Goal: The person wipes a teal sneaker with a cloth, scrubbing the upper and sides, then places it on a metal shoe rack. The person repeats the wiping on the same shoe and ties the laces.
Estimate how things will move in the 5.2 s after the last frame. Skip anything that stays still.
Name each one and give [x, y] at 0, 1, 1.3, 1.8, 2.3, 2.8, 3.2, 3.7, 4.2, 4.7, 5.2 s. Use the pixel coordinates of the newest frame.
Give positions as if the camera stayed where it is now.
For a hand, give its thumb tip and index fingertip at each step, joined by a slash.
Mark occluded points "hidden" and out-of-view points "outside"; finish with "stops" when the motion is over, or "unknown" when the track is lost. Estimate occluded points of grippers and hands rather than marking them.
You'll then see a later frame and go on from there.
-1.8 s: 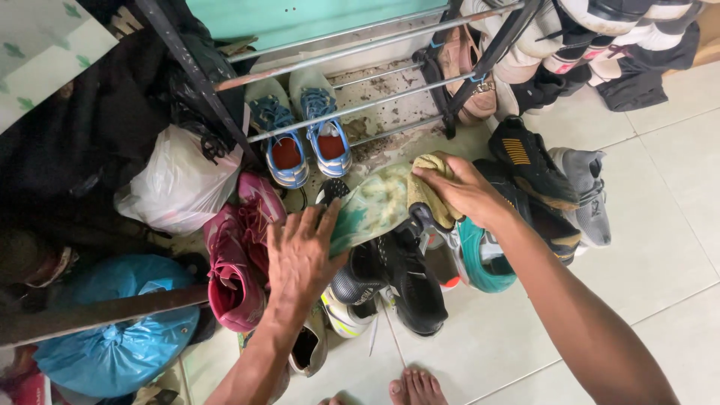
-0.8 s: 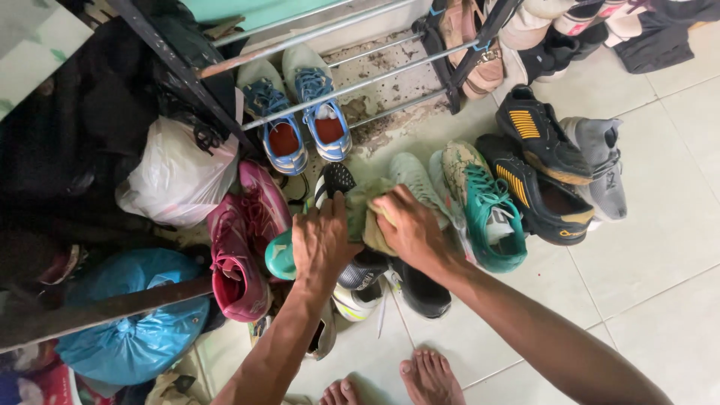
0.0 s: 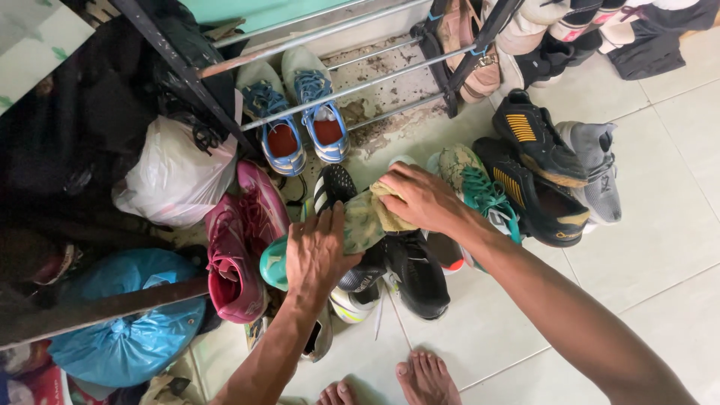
teal and cream sneaker: [343, 234] [345, 233] [347, 231] [345, 229] [336, 227] [333, 229] [332, 233] [332, 235] [337, 246] [339, 237] [358, 219]
yellow cloth: [390, 207] [413, 201] [395, 216] [384, 232] [399, 220] [388, 224] [385, 200] [379, 199] [349, 213] [394, 217] [424, 197]
left hand: [363, 251]/[337, 205] [361, 252]/[338, 203] [365, 248]/[338, 203] [363, 248]/[335, 202] [355, 246]/[325, 198] [356, 249]/[321, 202] [356, 252]/[322, 205] [355, 262]/[329, 210] [354, 269]/[333, 217] [354, 266]/[330, 208] [357, 254]/[351, 216]
right hand: [383, 199]/[384, 185] [416, 193]/[414, 180] [384, 212]/[392, 199] [371, 237]/[378, 224] [396, 206]/[398, 197] [389, 202]/[387, 191] [381, 185]/[376, 172] [373, 184]/[368, 171] [336, 203]/[338, 193] [383, 209]/[389, 200] [421, 190]/[409, 171]

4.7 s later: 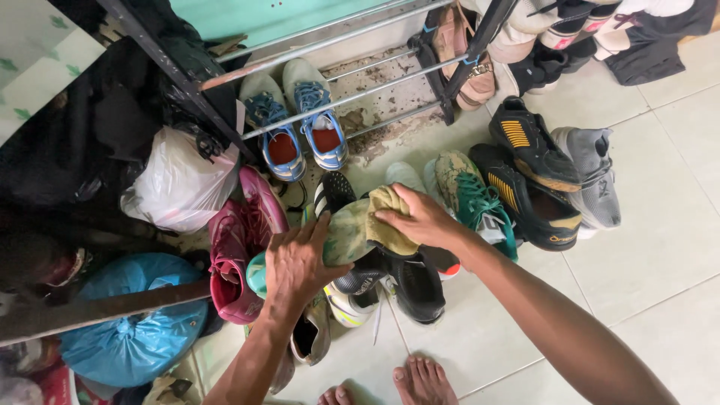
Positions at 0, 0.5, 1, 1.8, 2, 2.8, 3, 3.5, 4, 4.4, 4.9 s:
teal and cream sneaker: [335, 241] [353, 223] [344, 241] [352, 240] [339, 245] [352, 219] [353, 229] [356, 233] [365, 222] [358, 222] [359, 218]
yellow cloth: [388, 220] [417, 201] [366, 222] [407, 205] [360, 214] [404, 177] [404, 172] [366, 205] [405, 186] [399, 185] [401, 223]
left hand: [350, 269]/[326, 213] [353, 257]/[346, 220] [356, 260]/[344, 222] [340, 248]/[309, 248] [328, 226]/[317, 260] [295, 237]/[300, 200] [321, 256]/[322, 241] [348, 249]/[342, 219] [339, 232]/[342, 205] [336, 232]/[340, 205] [332, 229]/[335, 202]
right hand: [377, 213]/[383, 205] [414, 194]/[402, 176] [361, 205]/[370, 198] [410, 190]/[411, 189] [365, 195]/[363, 184] [420, 152]/[412, 163] [421, 151]/[415, 158] [366, 197]/[370, 183] [413, 183]/[412, 169] [410, 184]/[413, 167] [409, 216]/[406, 204]

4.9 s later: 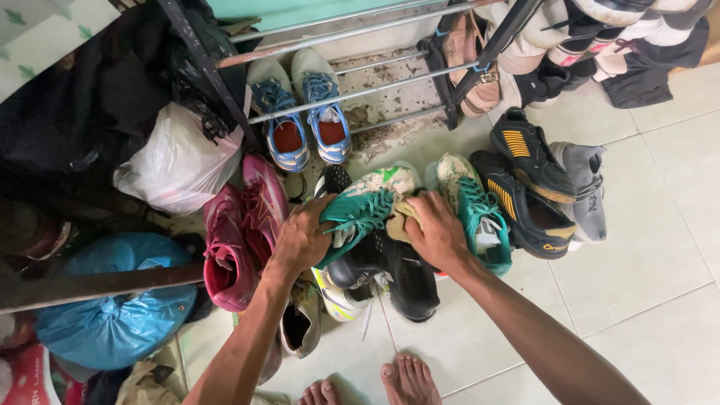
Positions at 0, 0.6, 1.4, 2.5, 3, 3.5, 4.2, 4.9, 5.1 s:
teal and cream sneaker: [361, 213] [354, 220] [353, 230] [365, 202] [339, 194] [355, 174] [401, 205] [368, 228] [358, 225]
yellow cloth: [401, 220] [369, 186] [363, 197] [403, 143] [380, 164] [381, 174] [353, 229] [391, 218] [394, 214]
left hand: [333, 222]/[338, 194] [341, 241]/[336, 202] [347, 266]/[324, 209] [370, 257]/[333, 193] [338, 190]/[326, 170] [355, 184]/[331, 157] [339, 247]/[337, 200] [349, 246]/[344, 205] [322, 244]/[318, 202]
right hand: [409, 215]/[407, 202] [373, 189]/[373, 177] [365, 204]/[367, 193] [394, 125]/[400, 106] [387, 150]/[382, 141] [364, 170]/[361, 129] [342, 214]/[351, 209] [377, 202]/[389, 203] [389, 201]/[391, 189]

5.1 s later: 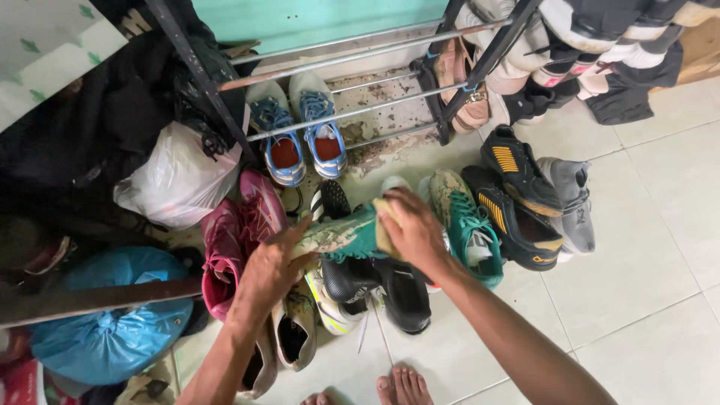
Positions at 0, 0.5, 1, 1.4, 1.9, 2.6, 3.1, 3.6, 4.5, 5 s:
teal and cream sneaker: [351, 236] [347, 239] [365, 235] [362, 234] [350, 246] [349, 239] [354, 240] [349, 242] [361, 237] [371, 209]
yellow cloth: [387, 226] [349, 234] [346, 250] [350, 245] [369, 244] [366, 251] [375, 252] [371, 244] [386, 234] [425, 187]
left hand: [317, 255]/[313, 215] [340, 272]/[324, 234] [348, 262]/[333, 243] [352, 261]/[335, 240] [349, 265]/[334, 239] [349, 268]/[334, 243] [353, 265]/[336, 241] [350, 264]/[334, 242] [350, 260]/[335, 237] [350, 257]/[325, 198]
right hand: [382, 213]/[383, 202] [339, 220]/[343, 210] [332, 235]/[336, 225] [341, 229]/[334, 214] [362, 231]/[353, 208] [360, 238]/[349, 224] [370, 238]/[362, 224] [369, 227]/[358, 218] [386, 216]/[390, 206] [437, 158]/[429, 163]

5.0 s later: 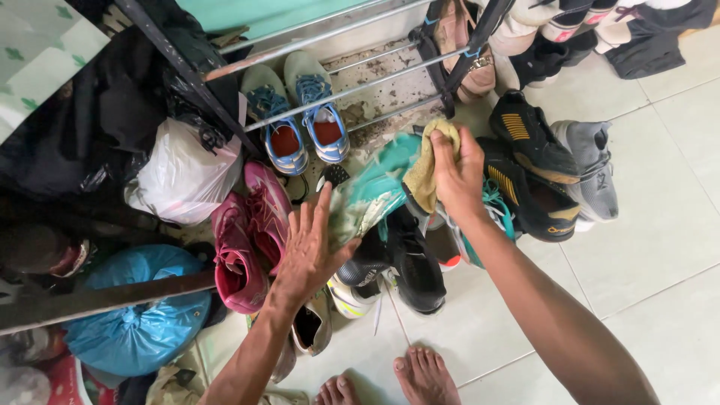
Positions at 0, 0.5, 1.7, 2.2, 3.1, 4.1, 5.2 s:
teal and cream sneaker: [375, 191] [369, 181] [364, 216] [371, 213] [367, 215] [347, 218] [345, 226]
yellow cloth: [429, 164] [398, 190] [398, 184] [402, 191] [410, 190] [373, 215] [376, 231]
left hand: [356, 242]/[327, 184] [383, 216]/[358, 160] [362, 256]/[339, 191] [359, 255]/[342, 200] [341, 256]/[327, 198] [332, 254]/[328, 193] [354, 250]/[335, 208]
right hand: [439, 132]/[431, 138] [394, 162]/[391, 142] [388, 156]/[394, 138] [399, 178]/[395, 168] [418, 170]/[415, 171] [373, 200]/[360, 180] [371, 212]/[356, 191]

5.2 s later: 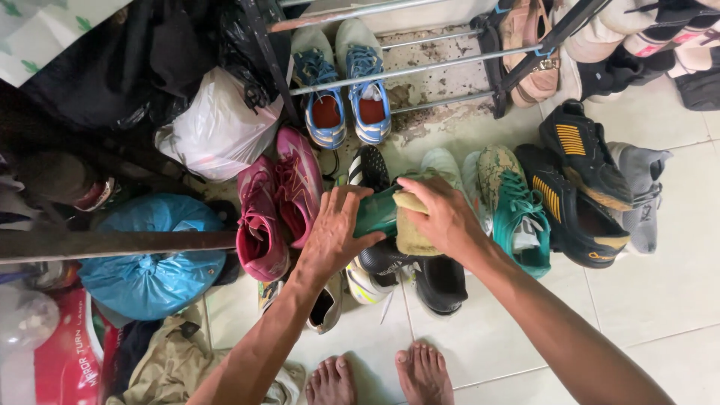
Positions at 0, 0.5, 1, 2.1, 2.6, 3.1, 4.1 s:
teal and cream sneaker: [379, 213] [371, 215] [375, 214] [392, 205] [392, 202] [405, 173] [401, 72]
yellow cloth: [412, 224] [394, 216] [397, 205] [445, 189] [456, 181] [444, 226] [427, 125]
left hand: [383, 239]/[372, 193] [382, 242]/[372, 190] [383, 242]/[371, 187] [379, 235]/[364, 183] [377, 228]/[359, 184] [378, 189]/[381, 179] [378, 134]/[366, 137]
right hand: [410, 203]/[399, 179] [383, 203]/[386, 182] [387, 214]/[383, 178] [442, 174]/[444, 160] [462, 159]/[461, 156] [418, 217]/[439, 177] [421, 96]/[424, 88]

